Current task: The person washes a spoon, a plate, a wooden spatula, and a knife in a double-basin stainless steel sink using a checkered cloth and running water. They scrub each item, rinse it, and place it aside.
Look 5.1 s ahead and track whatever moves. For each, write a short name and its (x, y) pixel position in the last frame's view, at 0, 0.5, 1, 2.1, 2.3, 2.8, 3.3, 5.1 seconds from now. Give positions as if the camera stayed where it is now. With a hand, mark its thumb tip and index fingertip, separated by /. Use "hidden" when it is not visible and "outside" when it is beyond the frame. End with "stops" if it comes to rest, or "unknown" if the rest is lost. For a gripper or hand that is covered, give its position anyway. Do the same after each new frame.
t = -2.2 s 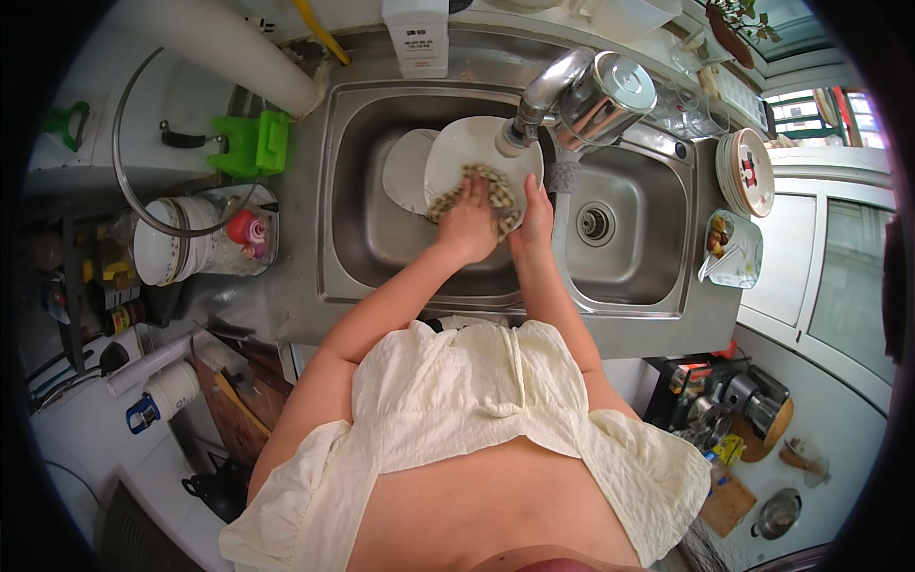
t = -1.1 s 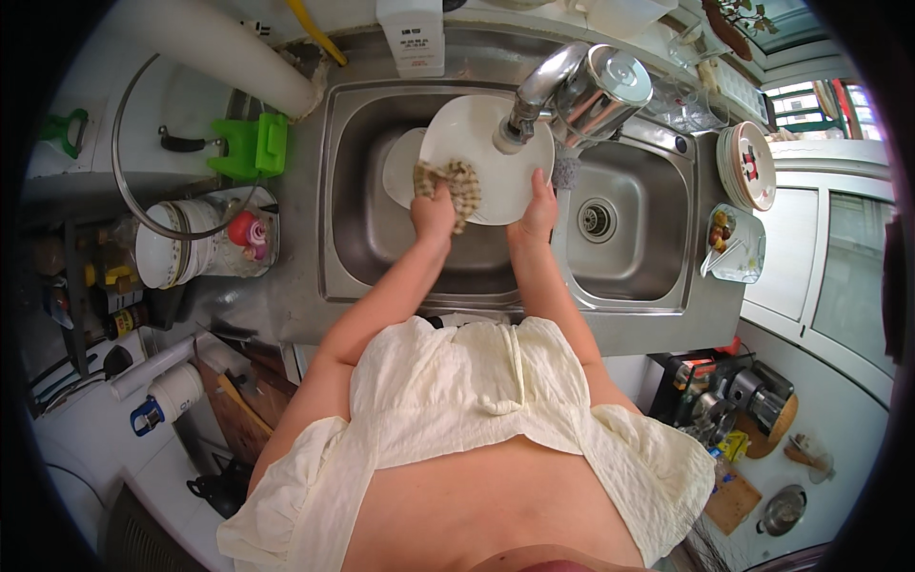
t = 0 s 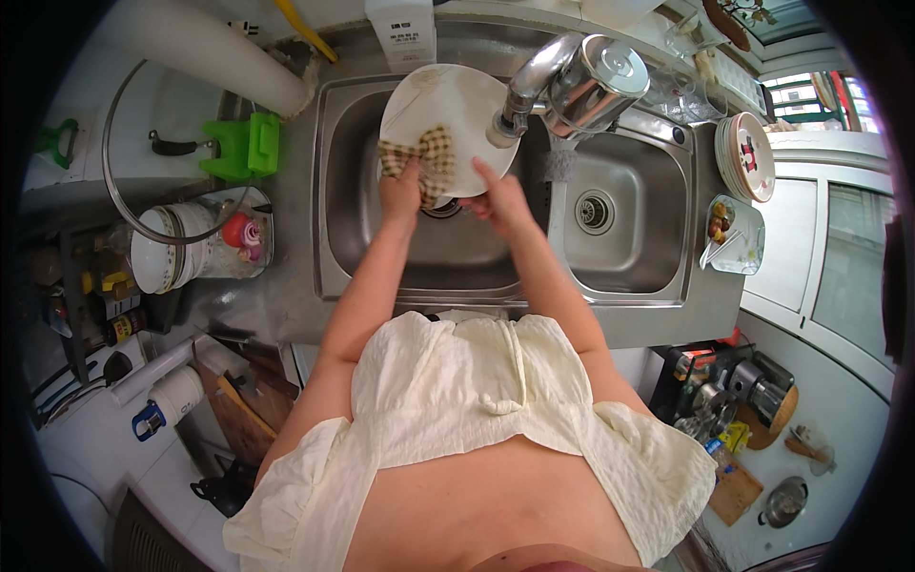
white deep plate with floral print: (449, 130) (458, 137) (459, 135) (462, 155) (461, 159) (470, 153) (473, 157) (461, 158)
checkered dishcloth: (423, 162) (429, 166) (426, 158) (452, 153) (444, 159) (458, 167) (473, 191) (494, 190)
left hand: (413, 161)/(415, 157) (422, 162)/(423, 163) (420, 159)/(422, 155) (486, 157)/(460, 115) (499, 165)/(495, 117) (482, 185)/(453, 169) (432, 170)/(438, 166) (432, 168)/(411, 150)
right hand: (475, 167)/(467, 181) (498, 158)/(491, 175) (493, 164)/(482, 162) (481, 208)/(468, 187) (488, 207)/(477, 187) (494, 201)/(482, 186) (509, 197)/(498, 179) (505, 167)/(514, 166)

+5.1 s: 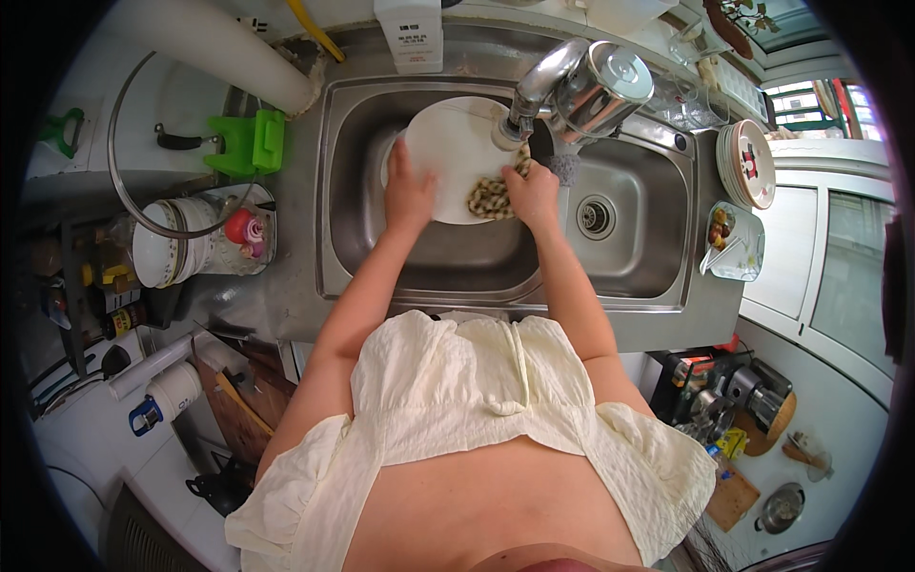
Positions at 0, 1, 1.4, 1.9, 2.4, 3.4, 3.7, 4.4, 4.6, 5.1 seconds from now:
white deep plate with floral print: (465, 160) (473, 166) (476, 174) (475, 175) (464, 164) (434, 167) (411, 161) (424, 160) (406, 161) (421, 163)
checkered dishcloth: (496, 193) (463, 150) (489, 141) (473, 169) (454, 202) (480, 147) (473, 152) (493, 153) (480, 158) (495, 163)
left hand: (436, 170)/(415, 152) (474, 184)/(477, 169) (477, 194)/(482, 180) (473, 198)/(479, 182) (415, 150)/(449, 144) (390, 160)/(415, 157) (357, 160)/(383, 153) (370, 156)/(391, 148) (347, 163)/(368, 152) (363, 160)/(385, 149)
right hand: (508, 170)/(516, 170) (466, 148)/(479, 127) (478, 128)/(480, 118) (497, 131)/(493, 133) (449, 184)/(445, 161) (481, 125)/(476, 121) (499, 115)/(493, 115) (495, 141)/(498, 130) (490, 137)/(488, 125) (518, 140)/(517, 165)

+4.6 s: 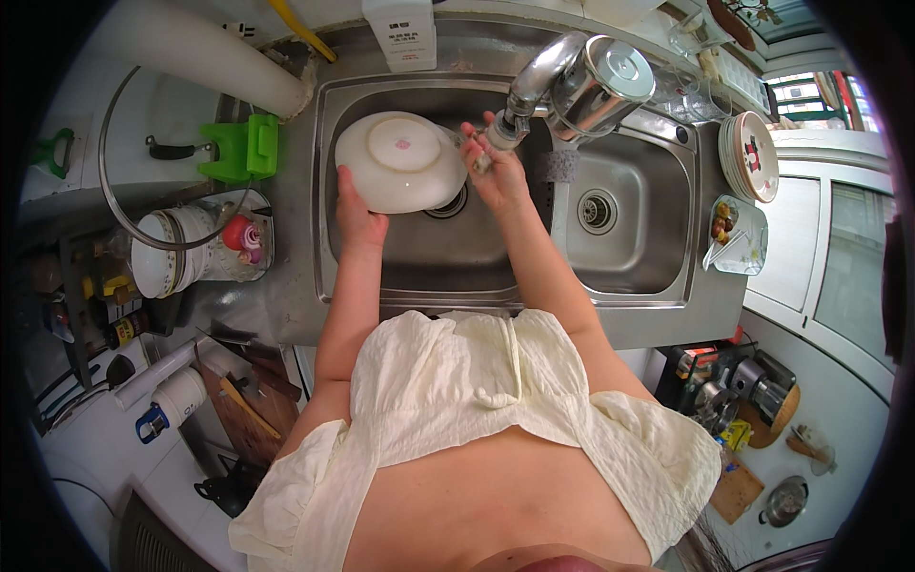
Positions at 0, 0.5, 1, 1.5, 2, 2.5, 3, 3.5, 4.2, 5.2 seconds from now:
white deep plate with floral print: (402, 162) (417, 163) (439, 173) (457, 193) (522, 241) (466, 225) (372, 201) (450, 215) (399, 201) (387, 170)
checkered dishcloth: (478, 156) (493, 161) hidden hidden hidden (578, 242) (586, 239) (420, 194) (434, 134) (388, 152)
chrome faucet lever: hidden hidden (603, 135) (577, 130) stops
left hand: (342, 166)/(363, 153) (358, 162)/(380, 150) (371, 168)/(397, 155) (379, 180)/(412, 170) (456, 193)/(491, 201) (412, 214)/(426, 197) (334, 211)/(337, 192) (367, 224)/(388, 199) (331, 223)/(369, 201) (308, 200)/(344, 164)
right hand: (487, 134)/(485, 122) (516, 137)/(515, 163) (627, 114)/(628, 140) (584, 160)/(577, 172) (578, 236)/(590, 209) (597, 220)/(583, 225) (618, 211)/(589, 211) (401, 261)/(393, 231) (448, 160)/(452, 135) (354, 189)/(346, 144)

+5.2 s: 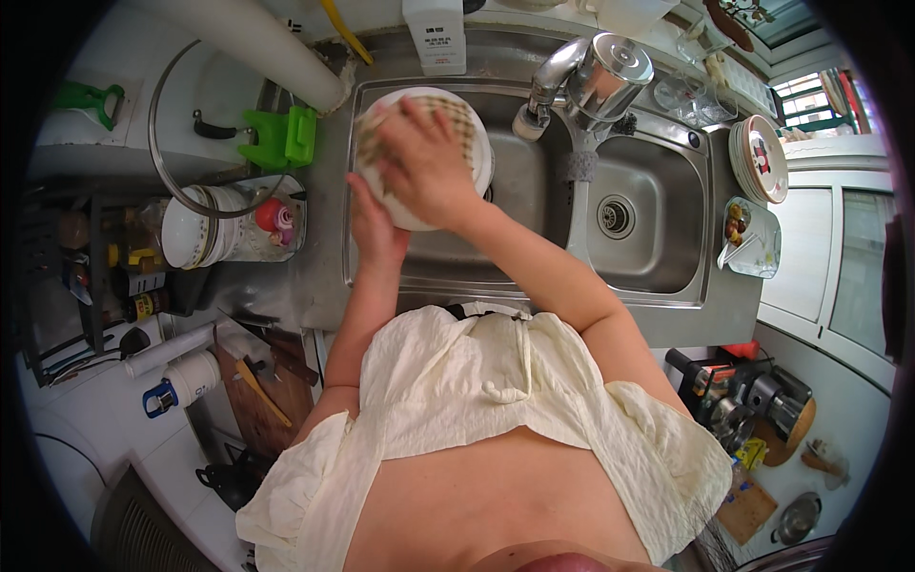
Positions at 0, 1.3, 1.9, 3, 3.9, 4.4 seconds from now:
white deep plate with floral print: (420, 157) (433, 198) (439, 190) (596, 241) (765, 155) (764, 151)
white deep plate with floral print: (485, 160) (485, 160) (485, 160) (485, 160) (485, 160) (453, 159)
checkered dishcloth: (423, 136) (431, 223) (446, 148) (615, 321) (739, 176) (740, 191)
left hand: (346, 177)/(380, 151) (366, 182)/(410, 176) (375, 183)/(409, 166) (497, 187)/(535, 200) (412, 203)/(419, 207) (437, 199)/(434, 204)
right hand: (390, 168)/(386, 125) (442, 232)/(468, 232) (432, 187)/(439, 147) (623, 272)/(614, 277) (767, 184)/(764, 180) (770, 188)/(757, 184)

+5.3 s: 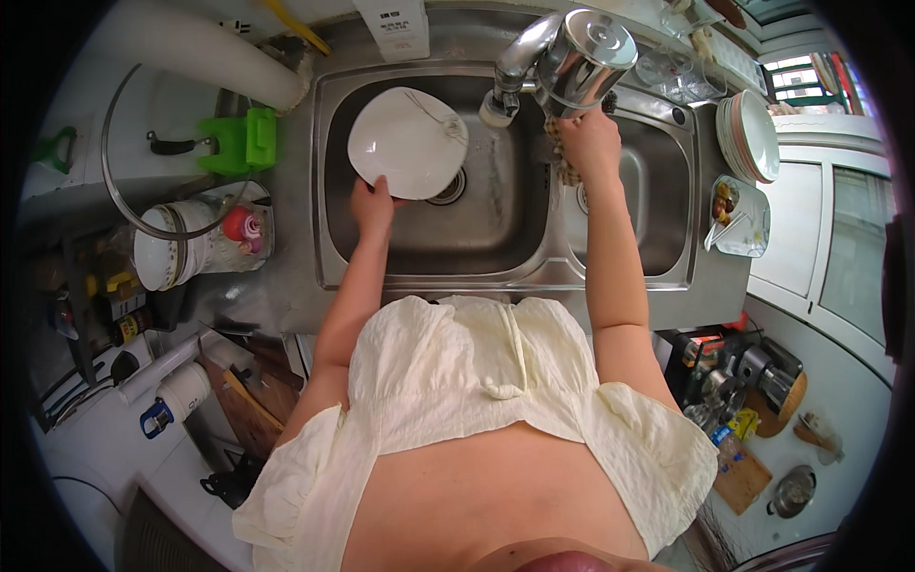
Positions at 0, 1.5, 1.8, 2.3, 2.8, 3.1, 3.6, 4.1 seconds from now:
white deep plate with floral print: (407, 143) (461, 153) (460, 153) (458, 158) (462, 154) (456, 151) (450, 158) (467, 141)
checkered dishcloth: (563, 153) (465, 150) (465, 149) (472, 157) (477, 157) (477, 157) (455, 152) (436, 147)
left hand: (382, 176)/(380, 171) (433, 179)/(437, 169) (433, 178)/(437, 167) (429, 183)/(433, 173) (425, 157)/(405, 134) (460, 174)/(449, 168) (490, 182)/(495, 151) (467, 165)/(449, 135)
right hand: (567, 110)/(587, 93) (495, 143)/(495, 116) (496, 142)/(507, 121) (502, 132)/(508, 121) (521, 143)/(498, 133) (518, 138)/(489, 129) (513, 143)/(489, 131) (525, 131)/(506, 120)

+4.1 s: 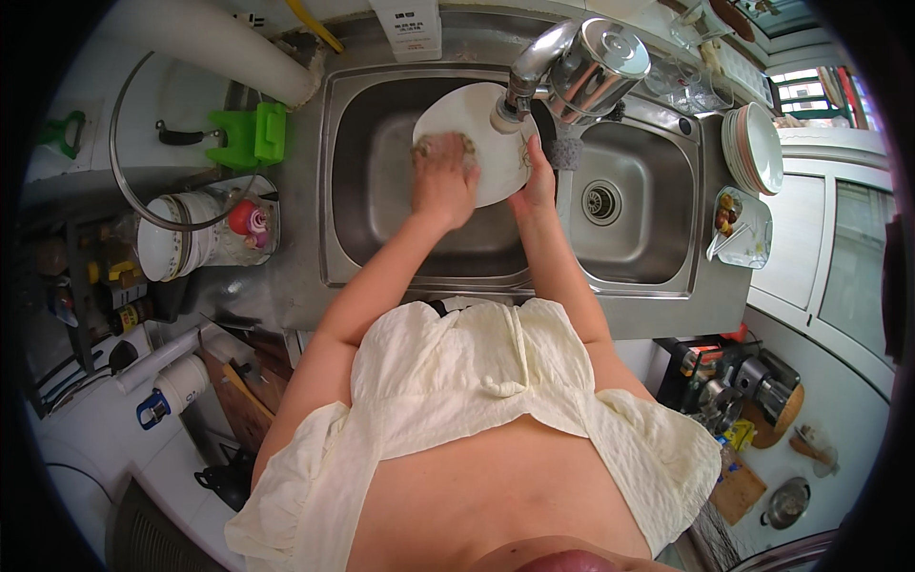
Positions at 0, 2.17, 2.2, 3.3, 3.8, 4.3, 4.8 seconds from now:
white deep plate with floral print: (476, 144) (467, 133) (469, 131) (461, 128) (475, 128) (470, 134) (470, 142)
checkered dishcloth: (445, 149) (437, 168) (440, 166) (422, 159) (445, 165) (435, 161) (436, 139)
left hand: (475, 168)/(458, 137) (423, 156)/(427, 158) (424, 155)/(428, 157) (415, 139)/(420, 141) (436, 147)/(439, 146) (425, 139)/(419, 152) (484, 139)/(456, 106)
right hand: (534, 137)/(516, 125) (491, 166)/(474, 176) (489, 166)/(471, 175) (487, 164)/(482, 184) (500, 161)/(492, 157) (477, 189)/(472, 164) (485, 190)/(473, 170)

